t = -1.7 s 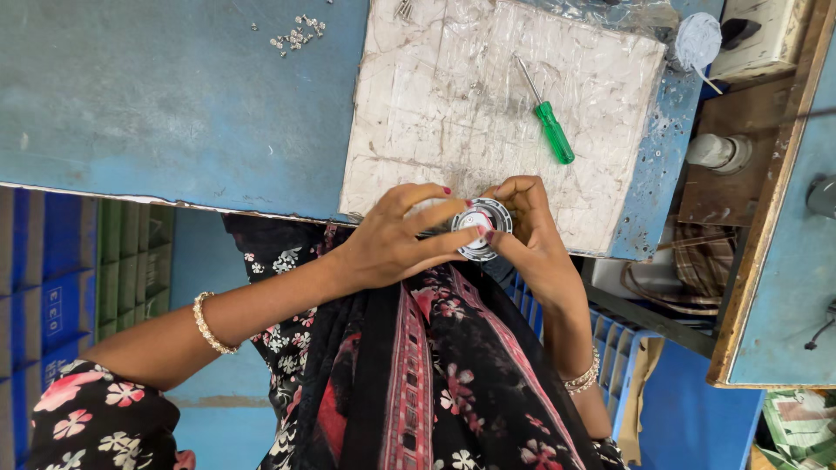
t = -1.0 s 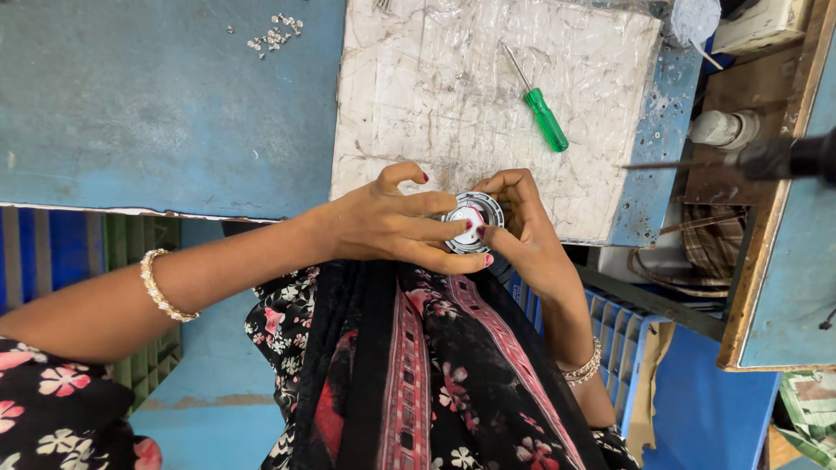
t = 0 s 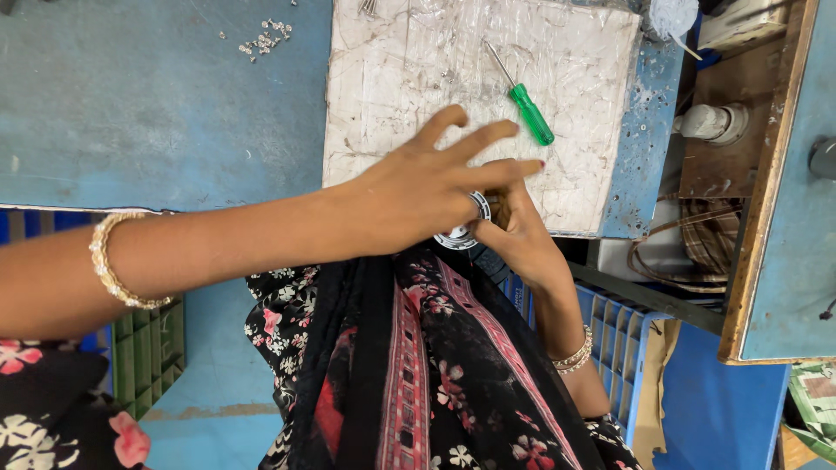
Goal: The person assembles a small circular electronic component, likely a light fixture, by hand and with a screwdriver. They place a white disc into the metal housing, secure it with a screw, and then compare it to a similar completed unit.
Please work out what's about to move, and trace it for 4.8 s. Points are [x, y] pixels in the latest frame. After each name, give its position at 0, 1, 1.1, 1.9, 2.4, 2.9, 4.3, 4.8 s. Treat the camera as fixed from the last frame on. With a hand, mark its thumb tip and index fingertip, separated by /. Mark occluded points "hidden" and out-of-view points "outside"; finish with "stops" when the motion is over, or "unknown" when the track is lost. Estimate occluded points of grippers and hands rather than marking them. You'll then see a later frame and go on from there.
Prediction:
left hand: [448, 219]/[458, 217] [464, 219]/[470, 218] [445, 216]/[452, 215] [462, 216]/[466, 215] [445, 226]/[468, 212] [439, 263]/[457, 216] [441, 266]/[457, 234] [434, 236]/[454, 224]
right hand: [470, 226]/[475, 169] [490, 212]/[492, 157] [481, 228]/[491, 155] [484, 225]/[486, 171] [459, 260]/[489, 197] [454, 247]/[474, 191] [490, 256]/[508, 195] [466, 256]/[484, 194]

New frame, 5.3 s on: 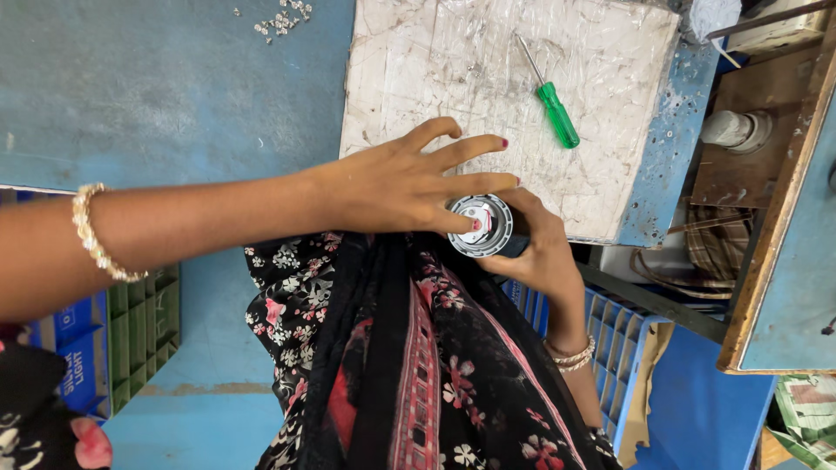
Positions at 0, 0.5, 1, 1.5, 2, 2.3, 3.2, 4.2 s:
left hand: [442, 222]/[468, 221] [453, 236]/[462, 221] [454, 238]/[470, 211] [451, 236]/[468, 216] [450, 251]/[472, 223] [450, 248]/[464, 217] [461, 223]/[478, 212] [492, 257]/[472, 193]
right hand: [479, 257]/[497, 194] [490, 257]/[493, 190] [484, 253]/[491, 186] [486, 253]/[490, 189] [489, 257]/[493, 192] [487, 252]/[497, 182] [483, 253]/[496, 188] [492, 258]/[487, 221]

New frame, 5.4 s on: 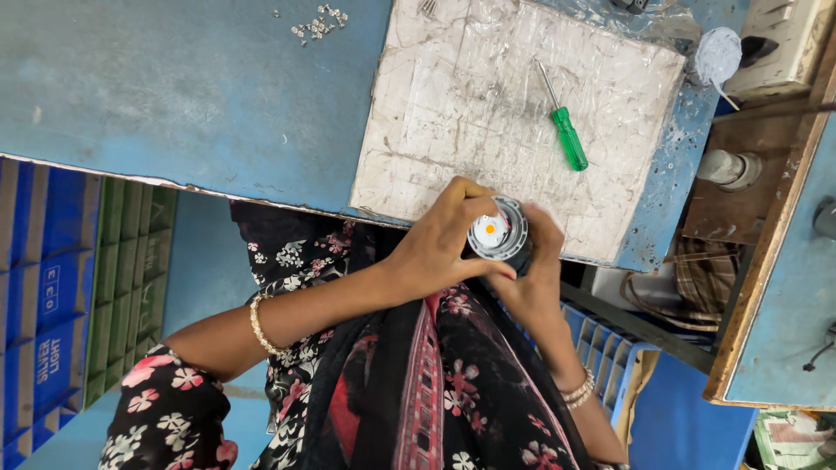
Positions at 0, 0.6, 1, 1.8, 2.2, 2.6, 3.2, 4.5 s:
left hand: [508, 276]/[496, 201] [472, 247]/[492, 236] [469, 248]/[503, 239] [476, 246]/[482, 241] [469, 267]/[484, 254] [478, 240]/[483, 236] [477, 240]/[480, 233] [446, 273]/[484, 240]
right hand: [486, 256]/[533, 203] [490, 253]/[505, 204] [490, 252]/[507, 201] [486, 257]/[501, 208] [491, 258]/[499, 206] [492, 265]/[499, 242] [488, 257]/[518, 230] [473, 253]/[504, 229]

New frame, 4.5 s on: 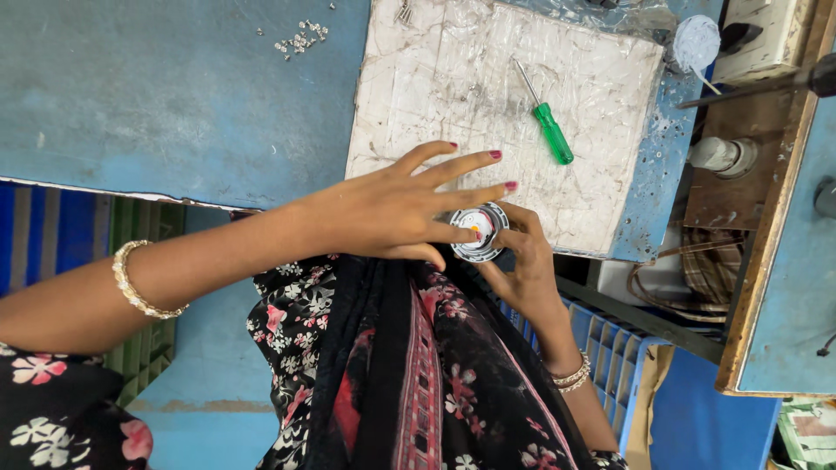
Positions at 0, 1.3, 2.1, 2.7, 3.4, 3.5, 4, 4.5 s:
round metal light housing: [479, 231] [482, 211] [483, 214] [484, 211] [484, 211] [485, 211] [483, 207] [481, 205]
white LED disc: [474, 231] [478, 210] [479, 212] [479, 211] [480, 211] [481, 211] [479, 208] [477, 203]
green electric screwdriver: [820, 77] [820, 77] outside [744, 203] [727, 182] [739, 179] [758, 179] [764, 194]
left hand: [439, 274]/[475, 240] [479, 248]/[478, 212] [472, 248]/[479, 215] [473, 248]/[476, 212] [473, 247]/[477, 211] [472, 248]/[477, 212] [463, 246]/[481, 211] [447, 241]/[484, 208]
right hand: [469, 254]/[497, 228] [666, 167]/[698, 148] outside outside/[774, 164] outside/[744, 137] outside/[768, 131] outside [823, 183]/[808, 193]

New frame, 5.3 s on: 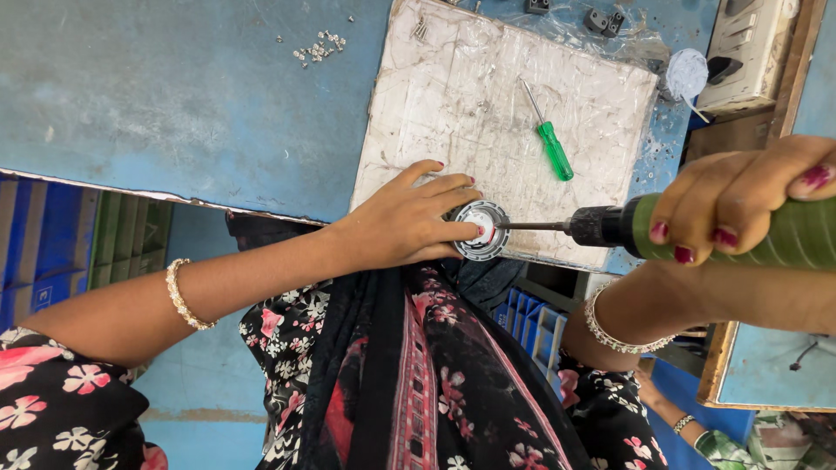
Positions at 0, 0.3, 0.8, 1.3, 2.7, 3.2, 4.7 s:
green electric screwdriver: [731, 230] [723, 225] [710, 218] [748, 214] [777, 144] stops
left hand: [455, 260]/[475, 235] [458, 257]/[474, 232] [459, 258]/[474, 233] [459, 258]/[475, 230] [454, 262]/[477, 227] [447, 261]/[467, 211] [466, 231]/[477, 219]
right hand: [832, 218]/[780, 189] outside/[778, 191] outside/[794, 168] [835, 256]/[783, 205] [496, 254]/[487, 237] [494, 255]/[482, 238] [487, 255]/[487, 228]

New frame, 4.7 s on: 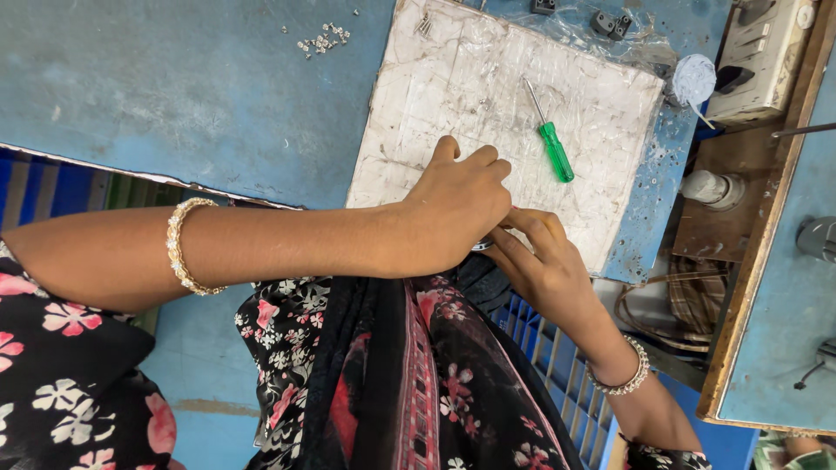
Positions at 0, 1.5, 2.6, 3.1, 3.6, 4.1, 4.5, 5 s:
round metal light housing: [481, 240] [485, 222] [480, 224] stops
left hand: [469, 228]/[480, 216] [471, 210]/[480, 193] [476, 212]/[484, 188] [469, 190]/[478, 175] [477, 184]/[479, 172] [476, 189]/[474, 179] [473, 200]/[479, 182] [474, 201]/[482, 178]

